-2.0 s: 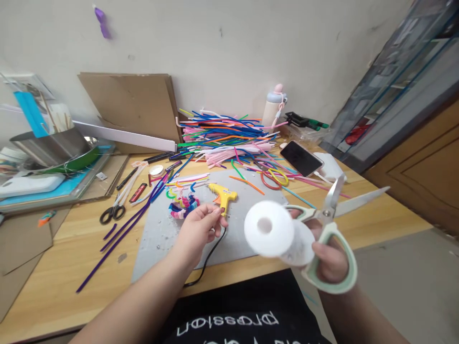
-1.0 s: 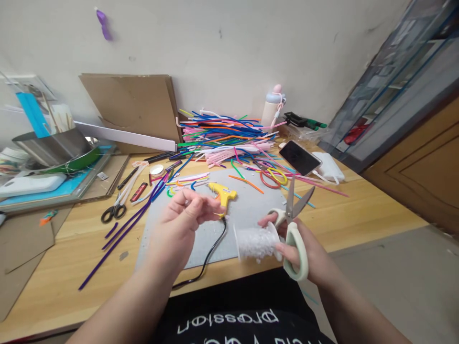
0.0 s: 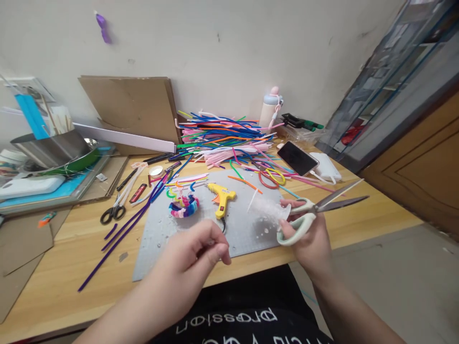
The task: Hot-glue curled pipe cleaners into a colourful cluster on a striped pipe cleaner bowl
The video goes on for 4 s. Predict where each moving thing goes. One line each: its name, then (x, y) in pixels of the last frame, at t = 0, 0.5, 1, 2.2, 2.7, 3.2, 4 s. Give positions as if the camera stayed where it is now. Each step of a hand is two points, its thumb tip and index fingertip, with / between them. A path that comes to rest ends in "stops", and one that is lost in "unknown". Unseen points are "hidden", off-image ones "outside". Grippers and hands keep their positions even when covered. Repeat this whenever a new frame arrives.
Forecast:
white spool of bead string: (268, 211) (303, 206) (298, 193) (254, 210) stops
large white and green scissors: (313, 209) (330, 205) (317, 204) (289, 238) (251, 236) (248, 234) (239, 249)
left hand: (223, 240)/(224, 252) (141, 188)/(140, 195) (182, 248)/(177, 258) (210, 263)/(207, 266) (225, 249)/(225, 248) (231, 248)/(229, 247) (233, 252)/(228, 259)
right hand: (278, 221)/(287, 204) (321, 207)/(308, 205) (313, 194)/(301, 194) (259, 251)/(261, 238) (232, 262)/(238, 251) (230, 256)/(235, 248) (221, 267)/(230, 258)

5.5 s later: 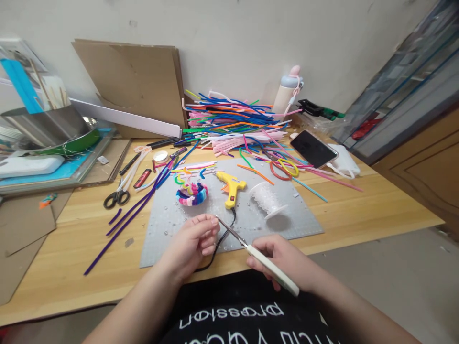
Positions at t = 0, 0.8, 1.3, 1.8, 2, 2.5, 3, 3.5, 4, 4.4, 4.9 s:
large white and green scissors: (251, 250) (266, 267) (253, 264) (241, 267) (241, 266) (245, 266) (249, 264) (252, 268) (250, 266) (254, 256) (260, 257)
short piece of clear bead string: hidden hidden hidden hidden hidden hidden hidden hidden hidden (184, 218) (171, 217)
left hand: (221, 221)/(214, 226) (192, 233)/(188, 241) (191, 242)/(187, 251) (187, 249)/(183, 257) (184, 252)/(179, 261) (215, 234)/(210, 235) (224, 235)/(221, 238) (221, 238)/(219, 252) (219, 237)/(213, 251) (184, 218)/(180, 227) (166, 218)/(171, 215)
right hand: (242, 261)/(260, 269) (268, 270)/(277, 294) (252, 267)/(264, 294) (240, 266)/(251, 299) (240, 265)/(251, 297) (237, 280)/(253, 287) (243, 278)/(258, 286) (246, 284)/(263, 289) (244, 281)/(262, 287) (245, 266)/(259, 278) (252, 267)/(264, 279)

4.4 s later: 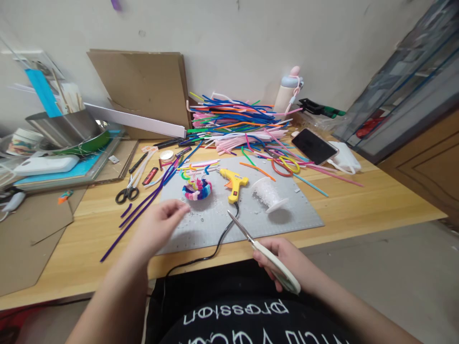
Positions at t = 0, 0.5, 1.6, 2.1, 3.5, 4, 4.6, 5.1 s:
large white and green scissors: (255, 245) (261, 246) (293, 249) (266, 241) (266, 233) (259, 226) (259, 238) (261, 242)
short piece of clear bead string: (191, 209) (178, 210) hidden hidden hidden hidden hidden hidden
left hand: (191, 209)/(187, 217) (173, 210)/(177, 208) (254, 207)/(252, 208) (244, 199)/(237, 199) (226, 211)/(222, 214) (223, 223)/(219, 228) (239, 210)/(233, 205) (245, 209)/(240, 209)
right hand: (247, 253)/(261, 265) (254, 253)/(266, 265) (293, 254)/(296, 268) (261, 249)/(269, 264) (272, 224)/(266, 257) (264, 218)/(259, 248) (251, 246)/(263, 259) (254, 249)/(268, 262)

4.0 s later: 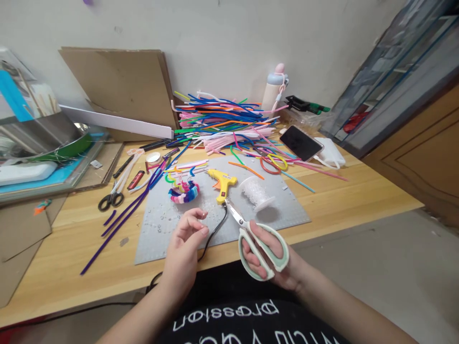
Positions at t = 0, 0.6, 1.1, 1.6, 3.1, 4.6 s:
white spool of bead string: (257, 194) (257, 194) (257, 194) (257, 194) (257, 194) (269, 139)
large white and green scissors: (245, 227) (246, 239) (248, 243) (249, 242) (285, 182) (248, 172)
short piece of clear bead string: hidden hidden hidden (218, 212) (156, 235) (180, 241)
left hand: (207, 228)/(203, 233) (224, 213)/(217, 207) (230, 211)/(225, 211) (228, 212)/(224, 212) (161, 235)/(155, 236) (179, 239)/(178, 245)
right hand: (249, 220)/(245, 251) (237, 249)/(250, 261) (239, 252)/(254, 264) (241, 253)/(253, 265) (292, 195)/(289, 192) (258, 144)/(265, 138)

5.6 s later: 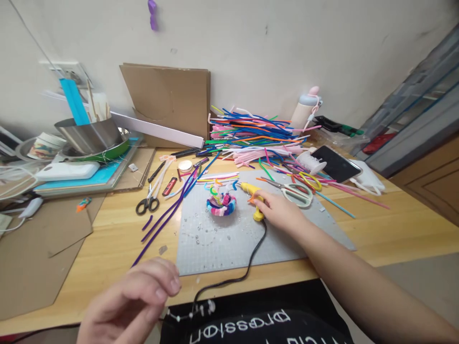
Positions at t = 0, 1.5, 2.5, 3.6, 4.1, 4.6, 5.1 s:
yellow hot glue gun: (255, 197) (281, 194) stops
striped pipe cleaner bowl with curls: (221, 204) (224, 207) (239, 221) (236, 220) (239, 223) stops
left hand: (158, 296)/(159, 304) (223, 213)/(223, 215) (219, 226)/(225, 215) (221, 219)/(223, 219) (219, 220)/(226, 223) (218, 226)/(225, 225) (223, 220)/(226, 222)
right hand: (254, 200)/(253, 200) (250, 222)/(247, 229) (246, 233)/(239, 201) (246, 230)/(238, 202) (245, 234)/(240, 206) stops

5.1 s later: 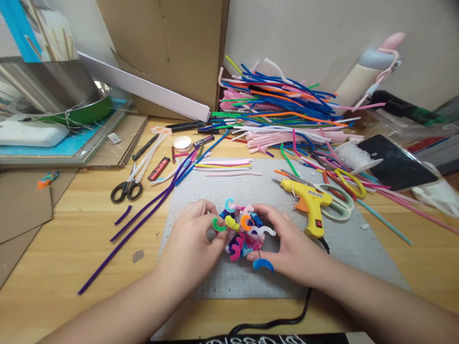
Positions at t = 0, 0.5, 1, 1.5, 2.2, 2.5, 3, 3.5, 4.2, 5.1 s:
yellow hot glue gun: (312, 201) (312, 201) (312, 201) (312, 201) (312, 201) (312, 201) (312, 201) (310, 200) (367, 173) (356, 196)
striped pipe cleaner bowl with curls: (242, 233) (242, 233) (242, 234) (241, 234) (241, 233) (242, 234) (241, 233) (241, 234) (246, 224) (247, 218)
left hand: (222, 229)/(226, 233) (223, 228)/(225, 235) (225, 231)/(229, 236) (221, 234)/(229, 229) (225, 235)/(231, 232) (225, 232)/(230, 232) (226, 230)/(230, 231) (225, 233)/(229, 234) (229, 226)/(231, 225) (229, 227)/(222, 235)
right hand: (249, 253)/(246, 211) (248, 256)/(246, 212) (247, 256)/(245, 213) (247, 255)/(244, 213) (248, 256)/(245, 213) (248, 256)/(245, 212) (248, 256)/(245, 212) (302, 214)/(331, 236) (350, 207)/(335, 197) (374, 202)/(338, 219)

